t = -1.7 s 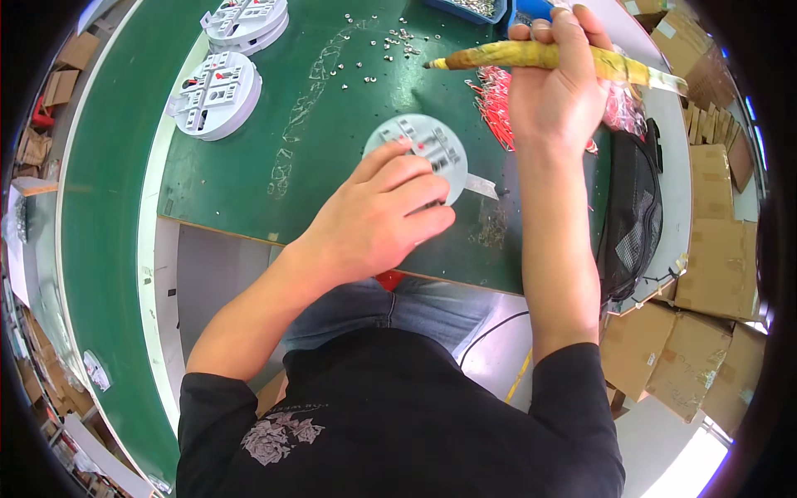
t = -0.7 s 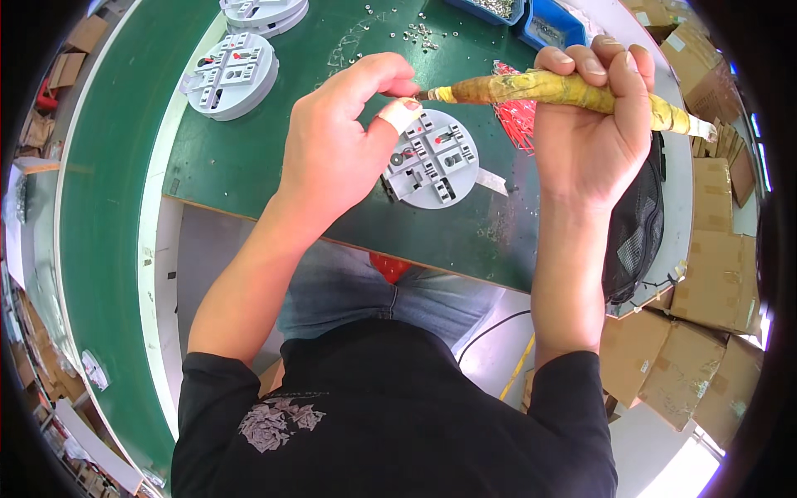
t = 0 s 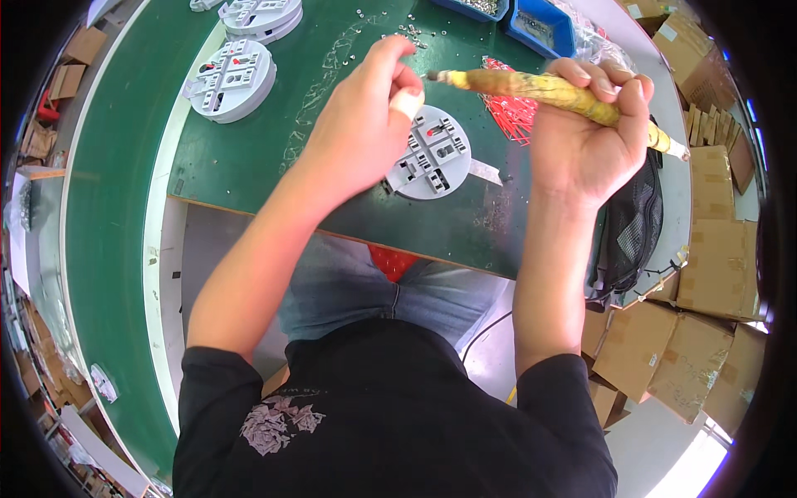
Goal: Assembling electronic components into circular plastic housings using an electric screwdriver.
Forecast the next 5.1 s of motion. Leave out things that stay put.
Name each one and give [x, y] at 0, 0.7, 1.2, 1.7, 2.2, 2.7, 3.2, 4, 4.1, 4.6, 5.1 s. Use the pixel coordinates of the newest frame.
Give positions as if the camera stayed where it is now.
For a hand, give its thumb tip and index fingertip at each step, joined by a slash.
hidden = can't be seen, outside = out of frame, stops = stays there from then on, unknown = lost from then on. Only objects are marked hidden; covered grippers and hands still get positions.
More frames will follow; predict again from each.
yellow tape-wrapped tool: [563, 95] [578, 141] [554, 109] [532, 102] [637, 181] [550, 184] [547, 199] [507, 182] [511, 179] [499, 229] [470, 236]
round grey plastic housing: [422, 152] [436, 147] [428, 143] [422, 145] [437, 129] [467, 199] [458, 204] [446, 197] [447, 199] [436, 210] [438, 213]
short red wire: hidden hidden hidden hidden hidden hidden [456, 191] [441, 175] [439, 173] [430, 163] [420, 184]
left hand: [412, 93]/[416, 55] [440, 189]/[448, 114] [443, 196]/[444, 127] [452, 199]/[450, 126] [480, 179]/[442, 74] [436, 207]/[449, 100] [430, 232]/[426, 95] [435, 260]/[398, 79] [438, 261]/[418, 84] [399, 222]/[399, 100] [398, 225]/[407, 108]
right hand: [634, 87]/[641, 100] [660, 124]/[648, 115] [616, 61]/[561, 43] [468, 89]/[470, 62] [661, 120]/[627, 102] [496, 144]/[490, 139] [467, 179]/[471, 159] [450, 183]/[454, 167] [452, 180]/[459, 164] [434, 194]/[460, 175] [431, 201]/[444, 174]

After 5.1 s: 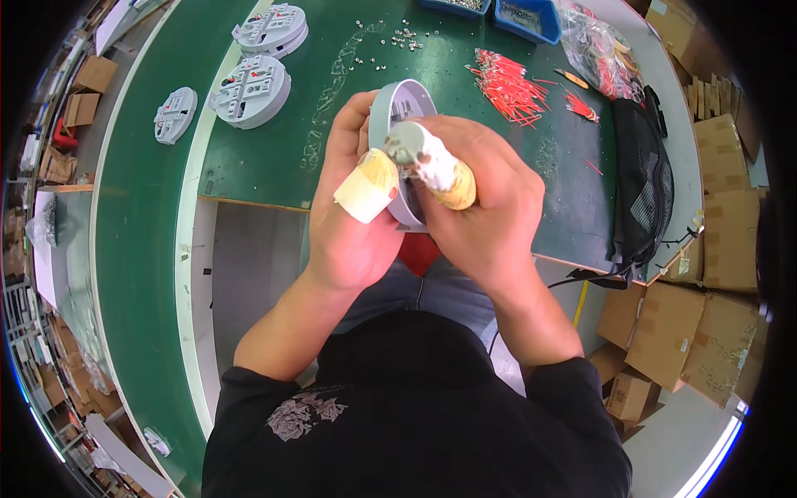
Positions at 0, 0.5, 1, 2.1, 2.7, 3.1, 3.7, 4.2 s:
yellow tape-wrapped tool: [451, 184] [480, 141] [477, 160] [448, 224] [475, 211] [530, 174] [551, 109] [556, 119]
round grey plastic housing: [406, 152] [404, 171] [385, 185] [364, 170] [382, 182] [328, 194] [166, 279] [128, 306]
round grey plastic housing: [176, 115] [176, 115] [176, 115] [176, 115] [176, 115] [176, 115] [176, 115] [176, 184]
short red wire: [400, 143] [395, 161] [391, 178] [369, 164] hidden hidden hidden hidden
left hand: [376, 164]/[385, 91] [364, 169]/[396, 105] [346, 185]/[362, 118] [326, 166]/[318, 108] [334, 186]/[368, 143] [295, 181]/[300, 130] [114, 236]/[101, 221] [143, 211]/[130, 193]
right hand: [415, 160]/[416, 132] [415, 162]/[423, 144] [415, 181]/[423, 159] [434, 224]/[435, 204] [467, 216]/[470, 201] [497, 193]/[507, 181] [541, 115]/[548, 108] [540, 127]/[546, 124]

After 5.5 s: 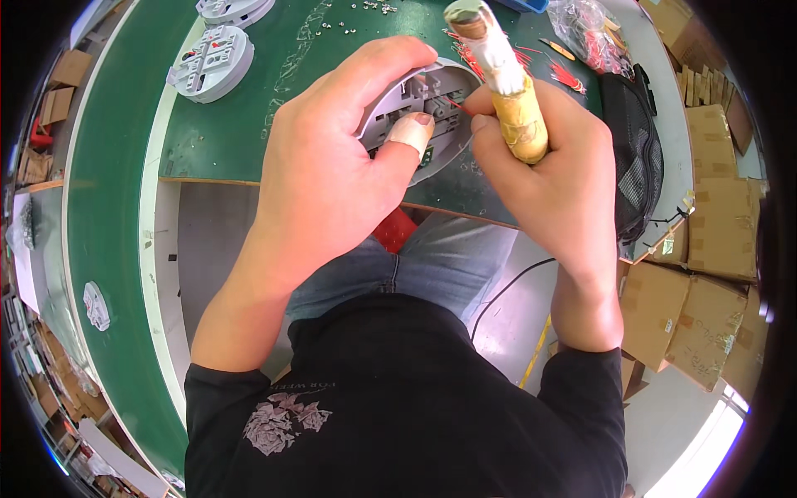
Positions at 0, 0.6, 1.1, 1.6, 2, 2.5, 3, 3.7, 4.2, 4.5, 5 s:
yellow tape-wrapped tool: [522, 124] [500, 91] [493, 54] [487, 115] [415, 149] [621, 5] outside [644, 52] [642, 55] [616, 30] outside
round grey plastic housing: [417, 122] [416, 108] [422, 119] [406, 110] [366, 106] [443, 22] [536, 46] [536, 46] [517, 58] [501, 51] [491, 47]
left hand: [416, 123]/[428, 56] [407, 115]/[419, 66] [446, 111]/[437, 56] [412, 91]/[400, 57] [367, 78]/[362, 54] [444, 56]/[464, 38] [518, 64]/[534, 53] [531, 51]/[543, 21] [519, 99]/[540, 41] [502, 92]/[516, 35] [500, 92]/[508, 28]
right hand: [492, 120]/[489, 106] [479, 102]/[468, 76] [474, 82]/[464, 53] [475, 117]/[466, 82] [423, 140]/[400, 98] unknown

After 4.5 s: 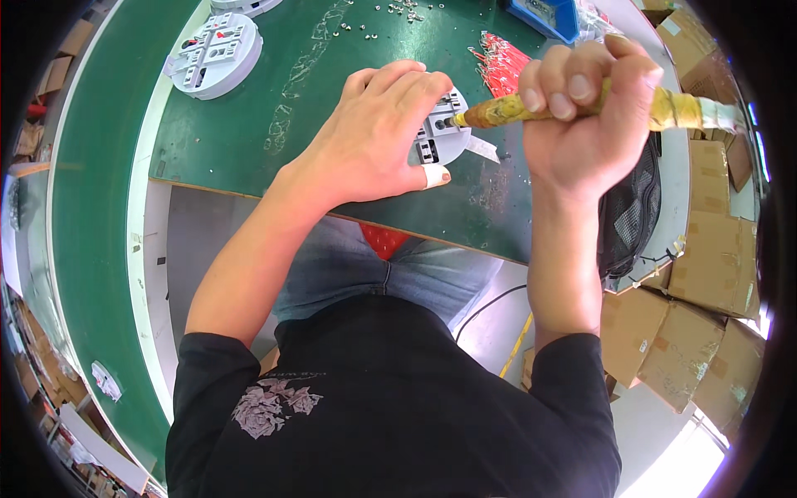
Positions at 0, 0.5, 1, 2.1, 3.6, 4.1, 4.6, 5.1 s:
yellow tape-wrapped tool: [595, 103] [548, 61] [684, 159] [561, 260] [503, 229] [473, 259] [472, 258] [451, 263]
round grey plastic housing: [426, 123] [409, 128] [423, 122] [477, 293] [440, 297] [413, 311] [401, 308] [389, 309]
short red wire: hidden hidden hidden [525, 227] hidden [396, 227] [396, 246] [385, 239]
left hand: [433, 169]/[449, 91] [427, 178]/[436, 87] [455, 160]/[425, 69] [354, 316]/[440, 144] [419, 306]/[398, 171] [365, 279]/[368, 168] [354, 302]/[359, 180] [357, 291]/[350, 180]
right hand: [661, 81]/[598, 40] [471, 24]/[447, 36] unknown

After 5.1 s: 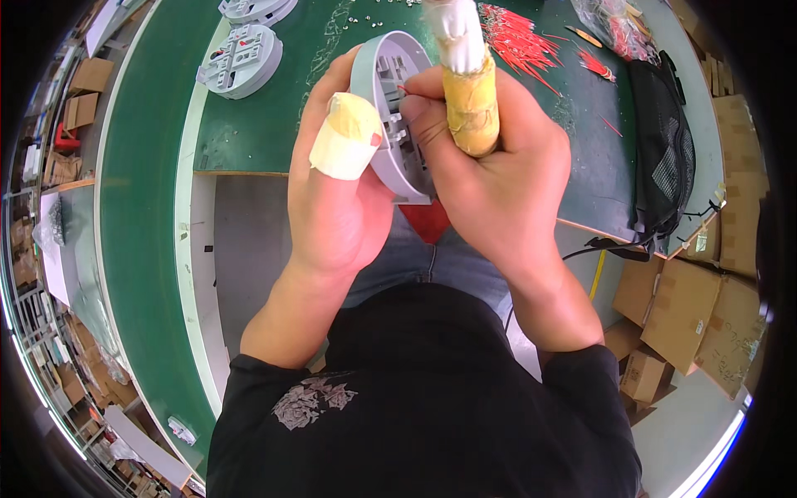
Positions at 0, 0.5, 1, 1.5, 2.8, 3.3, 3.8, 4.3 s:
yellow tape-wrapped tool: [472, 115] [487, 118] [452, 176] [447, 166] [519, 31] [511, 55] [539, 61] [483, 44]
round grey plastic housing: [396, 117] [399, 141] [344, 122] [338, 136] [88, 181] [90, 258] stops
round grey plastic housing: hidden hidden hidden hidden [160, 25] [160, 25] [157, 38] [64, 84]
short red wire: [402, 87] [369, 98] [343, 108] hidden hidden hidden hidden hidden
short red wire: hidden hidden hidden hidden hidden hidden [489, 66] [460, 60]
left hand: [367, 109]/[371, 45] [362, 127]/[384, 71] [305, 114]/[302, 67] [293, 138]/[323, 96] [89, 177]/[92, 164] [144, 64]/[124, 48] [167, 36]/[161, 23] [54, 94]/[65, 73]
right hand: [411, 108]/[420, 90] [425, 124]/[435, 105] [429, 181]/[444, 158] [438, 171]/[446, 149] [494, 33]/[507, 38] [503, 64]/[516, 61] [514, 71]/[529, 82] [482, 61]/[495, 57]

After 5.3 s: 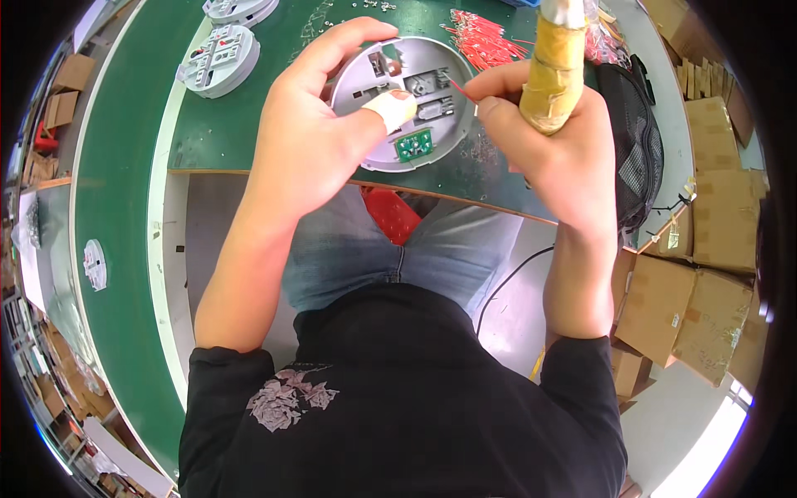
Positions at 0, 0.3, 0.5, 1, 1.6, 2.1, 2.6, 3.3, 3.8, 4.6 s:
yellow tape-wrapped tool: [550, 90] [538, 92] [532, 93] [502, 49] [484, 97] [435, 124] [586, 19] outside outside outside
round grey plastic housing: [401, 105] [411, 107] [409, 107] [432, 110] [417, 88] [407, 75] [356, 31] [380, 64] [371, 61] [384, 71]
short red wire: [461, 91] [445, 98] [443, 98] [466, 102] hidden hidden [384, 14] hidden hidden hidden
left hand: [399, 102]/[391, 37] [413, 111]/[415, 46] [411, 110]/[418, 44] [432, 118]/[444, 65] [435, 69]/[422, 27] [411, 45]/[402, 27] [329, 22]/[337, 1] [398, 104]/[399, 95] [337, 44]/[331, 28] [403, 91]/[390, 24]
right hand: [486, 106]/[473, 96] [476, 116]/[462, 107] [477, 117]/[465, 106] [492, 85]/[506, 67] [486, 106]/[478, 68] [466, 109]/[445, 64] outside outside outside outside

